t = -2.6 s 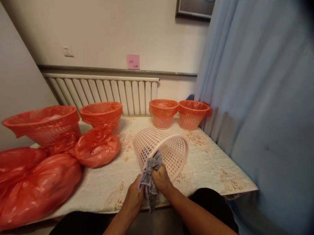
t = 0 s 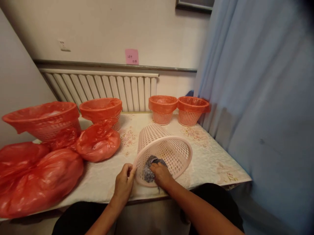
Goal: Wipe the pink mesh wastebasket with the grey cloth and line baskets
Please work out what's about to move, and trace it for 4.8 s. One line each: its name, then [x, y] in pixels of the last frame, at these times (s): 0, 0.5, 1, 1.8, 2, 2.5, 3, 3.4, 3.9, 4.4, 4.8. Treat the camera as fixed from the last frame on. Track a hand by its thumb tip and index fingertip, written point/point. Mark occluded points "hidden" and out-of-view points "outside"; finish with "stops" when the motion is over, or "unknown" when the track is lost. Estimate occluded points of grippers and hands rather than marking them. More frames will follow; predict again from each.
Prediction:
pink mesh wastebasket: [163, 154] [163, 153] [162, 154] [164, 155] [166, 155] [155, 155] [157, 153] [161, 153] [161, 155] [160, 165] [158, 173]
grey cloth: [152, 168] [146, 172] [154, 170] [157, 170] [149, 171] [150, 174] [144, 176] [154, 168] [159, 168] [153, 157] [151, 152]
left hand: [136, 168]/[134, 172] [139, 180]/[140, 183] [133, 171]/[134, 173] [134, 168]/[134, 172] [140, 178]/[141, 181] [127, 173]/[126, 179] [137, 181]/[138, 182] [135, 173]/[134, 175] [138, 174]/[136, 180] [134, 167]/[132, 153] [127, 164]/[134, 148]
right hand: [156, 173]/[152, 174] [148, 181]/[141, 173] [157, 174]/[154, 176] [160, 177]/[158, 178] [155, 176]/[150, 174] [153, 182]/[153, 183] [148, 184]/[143, 181] [158, 172]/[154, 171] [162, 168]/[159, 168] [156, 144]/[157, 145] [153, 146]/[154, 144]

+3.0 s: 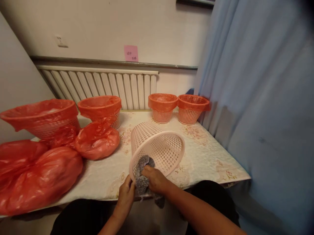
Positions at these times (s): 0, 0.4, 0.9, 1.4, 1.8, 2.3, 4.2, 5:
pink mesh wastebasket: [156, 151] [160, 151] [161, 153] [160, 163] [158, 172] [153, 170] [152, 168] [150, 166]
grey cloth: [144, 174] [154, 166] [159, 166] [153, 155] [151, 150] [148, 153] [146, 159] hidden
left hand: [136, 179]/[137, 180] [134, 171]/[134, 173] [137, 172]/[135, 178] [133, 166]/[131, 151] [126, 163]/[133, 147] [122, 161]/[129, 146] [123, 163]/[126, 150] [119, 164]/[121, 151]
right hand: [148, 181]/[142, 179] [158, 170]/[154, 169] [162, 166]/[159, 166] [156, 142]/[157, 144] [153, 145]/[153, 143] [144, 166]/[143, 166] [144, 160]/[146, 160] unknown

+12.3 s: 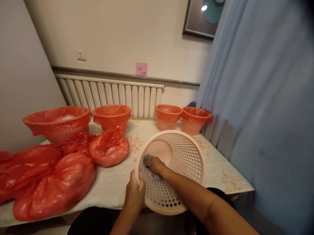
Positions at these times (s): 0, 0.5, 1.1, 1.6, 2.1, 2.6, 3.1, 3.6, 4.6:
pink mesh wastebasket: [169, 171] [170, 171] [168, 166] [167, 154] [165, 142] [156, 139] [178, 156] [172, 153] [170, 153]
grey cloth: [150, 164] [154, 179] [216, 160] [229, 179] [193, 192] [192, 191] [197, 164] [188, 151] [191, 149]
left hand: [140, 178]/[142, 170] [141, 176]/[142, 170] [140, 164]/[138, 157] [142, 150]/[141, 143] [157, 144]/[157, 143] [163, 138]/[160, 141] [163, 150]/[163, 157] [169, 165]/[171, 166] [170, 168]/[170, 168]
right hand: [148, 166]/[149, 163] [151, 177]/[147, 172] [218, 152]/[219, 148] [230, 170]/[233, 168] [193, 184]/[190, 180] [192, 182]/[191, 179] [199, 156]/[199, 155] [187, 150]/[187, 144] [191, 147]/[190, 142]

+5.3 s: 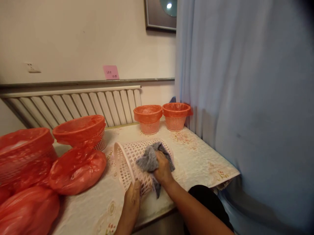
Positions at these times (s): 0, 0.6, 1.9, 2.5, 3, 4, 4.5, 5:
pink mesh wastebasket: [142, 166] [140, 167] [140, 167] [137, 171] [137, 166] [135, 168] [134, 173] [134, 170]
grey cloth: [153, 163] [168, 152] [142, 174] [166, 154] [138, 177] [136, 178] [166, 155] [138, 179]
left hand: [139, 180]/[145, 183] [140, 192]/[146, 192] [135, 174]/[140, 176] [139, 182]/[145, 182] [137, 180]/[140, 180] [135, 182]/[140, 177] [142, 199]/[144, 188] [137, 181]/[144, 178]
right hand: [153, 162]/[149, 155] [168, 147]/[169, 144] [139, 181]/[134, 171] [166, 150]/[166, 146] [136, 183]/[133, 171] [136, 185]/[132, 172] [166, 152]/[167, 149] [134, 188]/[134, 174]

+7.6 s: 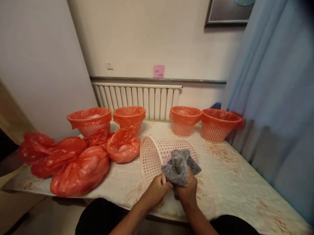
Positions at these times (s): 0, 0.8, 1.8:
left hand: [176, 181]/[179, 180] [177, 189]/[181, 184] [175, 201]/[180, 188]

